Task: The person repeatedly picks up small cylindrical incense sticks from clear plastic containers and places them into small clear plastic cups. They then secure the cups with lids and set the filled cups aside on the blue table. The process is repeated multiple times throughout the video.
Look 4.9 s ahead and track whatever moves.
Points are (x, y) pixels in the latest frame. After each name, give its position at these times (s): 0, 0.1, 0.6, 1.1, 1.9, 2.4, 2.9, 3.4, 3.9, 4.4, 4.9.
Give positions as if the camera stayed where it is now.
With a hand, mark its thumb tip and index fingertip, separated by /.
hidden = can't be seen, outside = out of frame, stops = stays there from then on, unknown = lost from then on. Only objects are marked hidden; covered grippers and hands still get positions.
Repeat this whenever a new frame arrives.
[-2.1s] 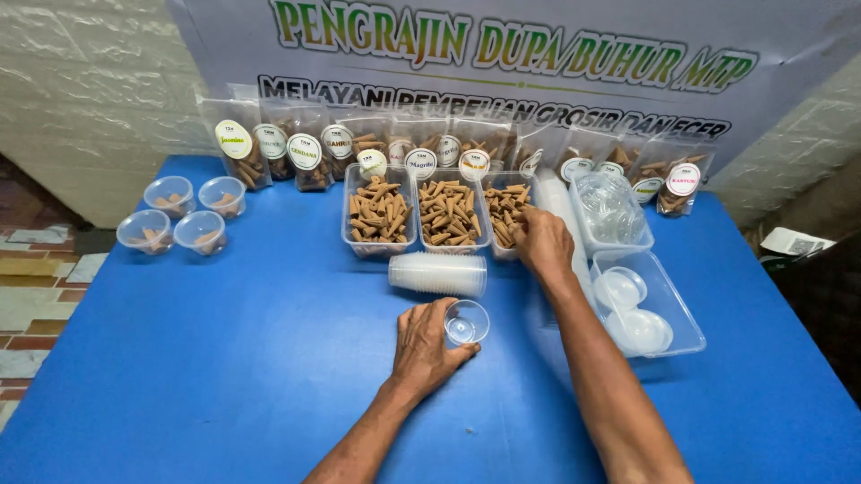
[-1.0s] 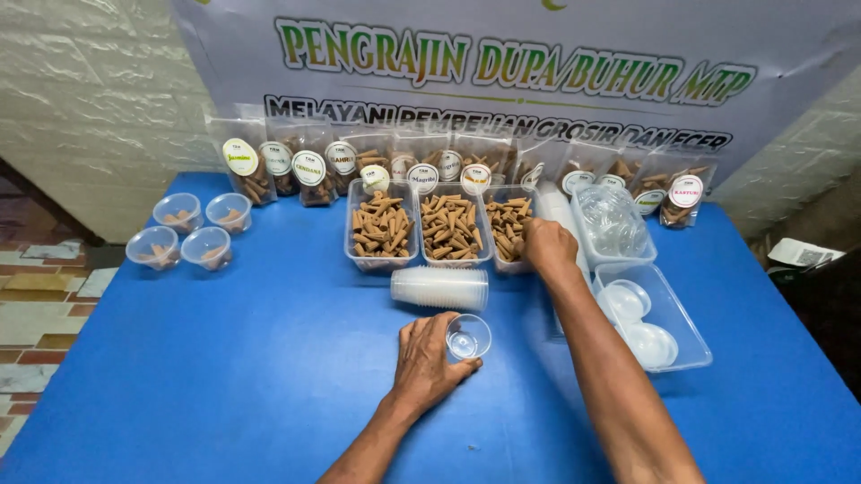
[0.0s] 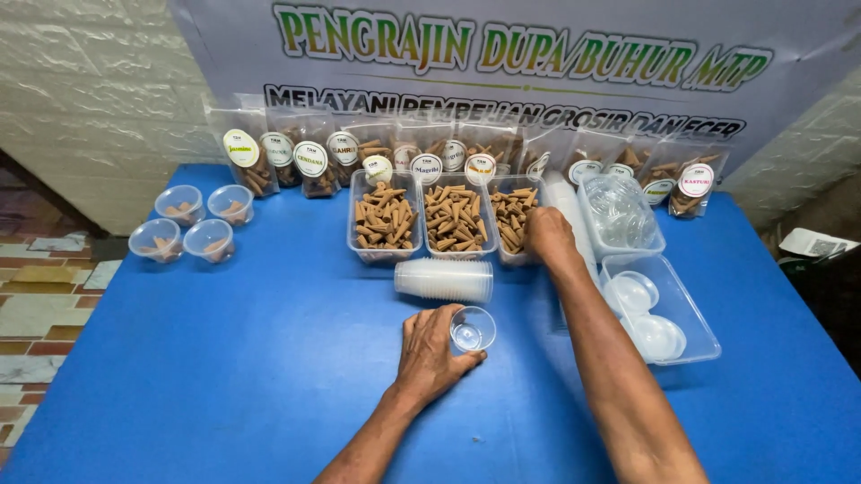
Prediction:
brown incense cone: hidden hidden hidden hidden hidden hidden (479, 314) (469, 327) stops
right hand: (533, 234)/(527, 235) (534, 230)/(532, 239) (482, 334)/(475, 329) (468, 336)/(469, 335) (519, 235)/(517, 225) (523, 230)/(516, 218) (485, 310)/(486, 296) (468, 330)/(473, 327) (474, 315)/(487, 319) (518, 240)/(515, 232) (510, 238)/(503, 232)

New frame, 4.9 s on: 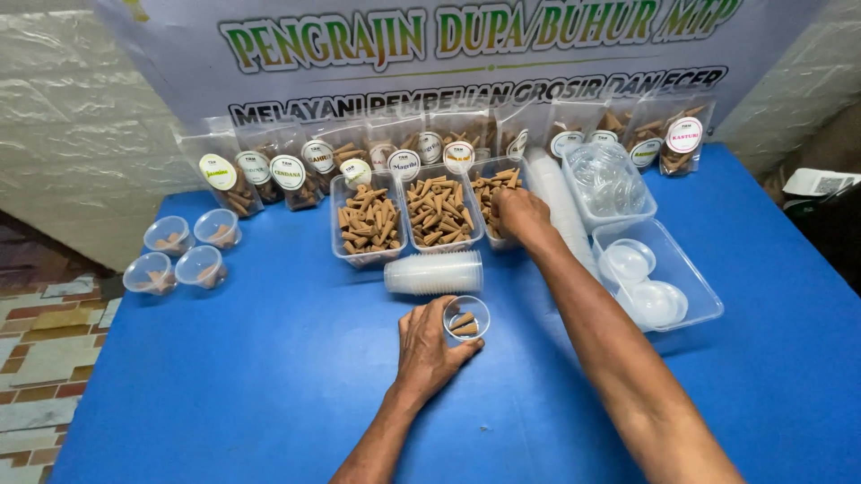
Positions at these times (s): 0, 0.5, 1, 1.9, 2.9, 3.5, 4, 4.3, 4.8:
brown incense cone: hidden hidden hidden hidden hidden hidden (500, 224) (467, 317) (466, 315)
right hand: (498, 223)/(491, 217) (500, 226)/(494, 213) (498, 220)/(496, 211) (468, 323)/(465, 324) (511, 224)/(504, 215) (504, 229)/(502, 220) (503, 226)/(496, 217) (469, 308)/(474, 299) (490, 297)/(487, 291)

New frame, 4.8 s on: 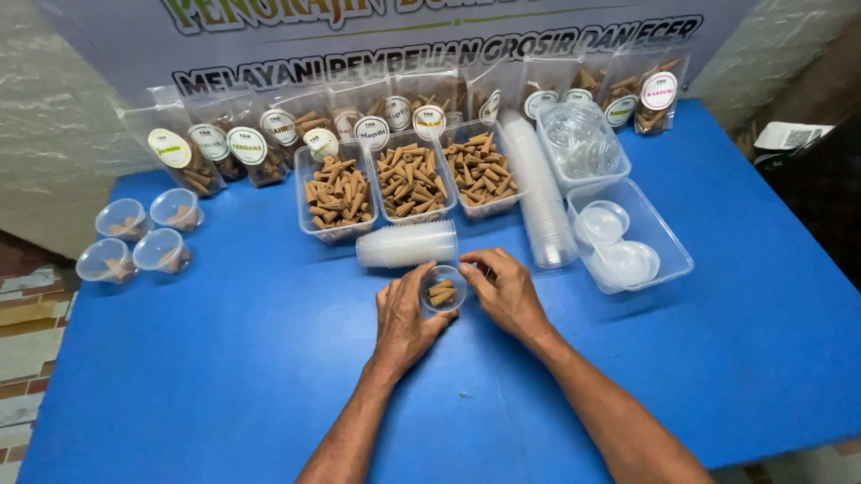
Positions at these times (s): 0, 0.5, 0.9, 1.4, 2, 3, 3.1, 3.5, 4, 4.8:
right hand: (463, 266)/(460, 261) (458, 276)/(453, 271) (461, 274)/(462, 274) (463, 280)/(464, 286) (468, 268)/(478, 276) (599, 231)/(598, 218) (599, 226)/(604, 213) (598, 225)/(614, 213) (597, 221)/(601, 220) (588, 230)/(605, 204)

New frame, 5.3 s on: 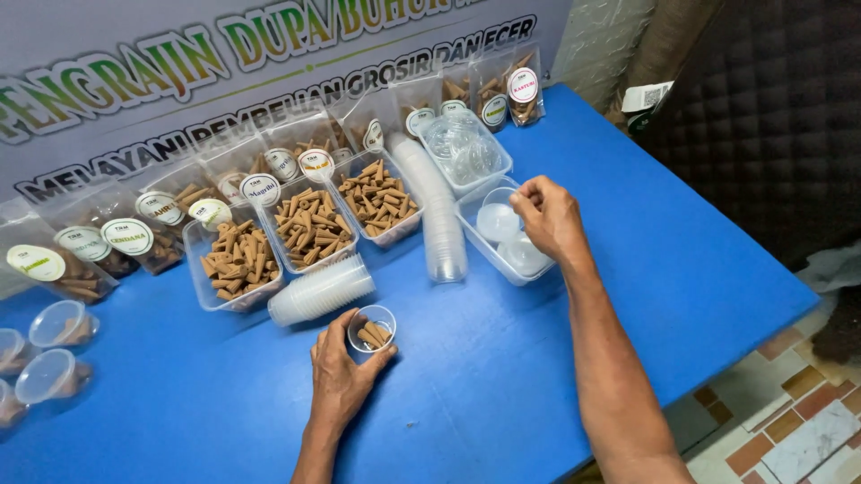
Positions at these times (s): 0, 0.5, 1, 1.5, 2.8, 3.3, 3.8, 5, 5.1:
round clear plastic lid: (503, 210) (451, 239) (353, 325) (364, 345) (388, 312) (371, 320) (361, 315) (367, 343) (367, 344)
left hand: (394, 353)/(360, 312) (389, 363)/(358, 324) (336, 333)/(345, 339) (354, 335)/(355, 339) (400, 358)/(350, 305) (390, 338)/(348, 299) (380, 331)/(343, 295) (343, 326)/(353, 309) (343, 325)/(354, 309)
right hand: (514, 197)/(517, 203) (463, 211)/(462, 227) (371, 320)/(370, 320) (363, 325)/(370, 334) (398, 297)/(397, 293) (388, 319)/(389, 302) (375, 320)/(379, 293) (364, 318)/(361, 311) (365, 316)/(361, 313)

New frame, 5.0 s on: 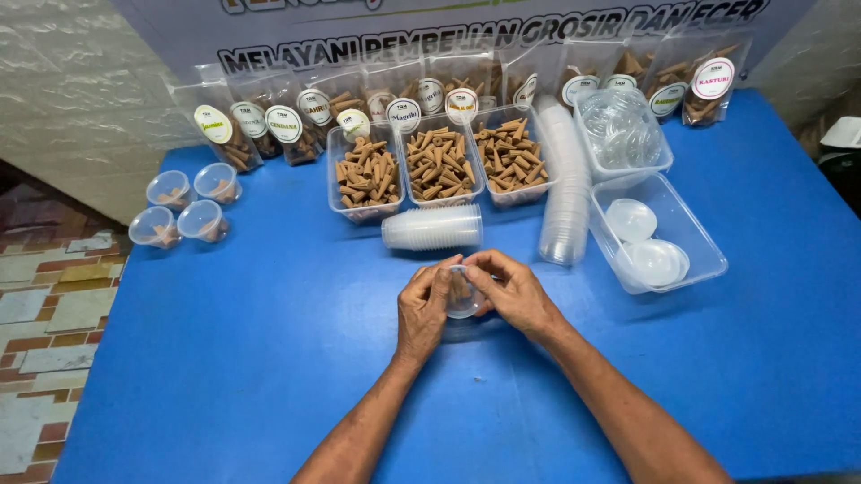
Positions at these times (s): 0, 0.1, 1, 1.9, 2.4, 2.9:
small clear plastic cup: (461, 292) (461, 293) (457, 275) (462, 266) (462, 270) (458, 280)
round clear plastic lid: (461, 292) (461, 293) (457, 273) (462, 262) (462, 266) (458, 277)
left hand: (447, 267)/(459, 255) (448, 267)/(460, 256) (447, 269)/(448, 242) (462, 278)/(449, 246) (462, 278)/(452, 252) (478, 308)/(448, 251)
right hand: (467, 267)/(463, 261) (468, 267)/(462, 262) (472, 266)/(468, 251) (465, 292)/(469, 246) (469, 290)/(470, 262) (479, 290)/(466, 270)

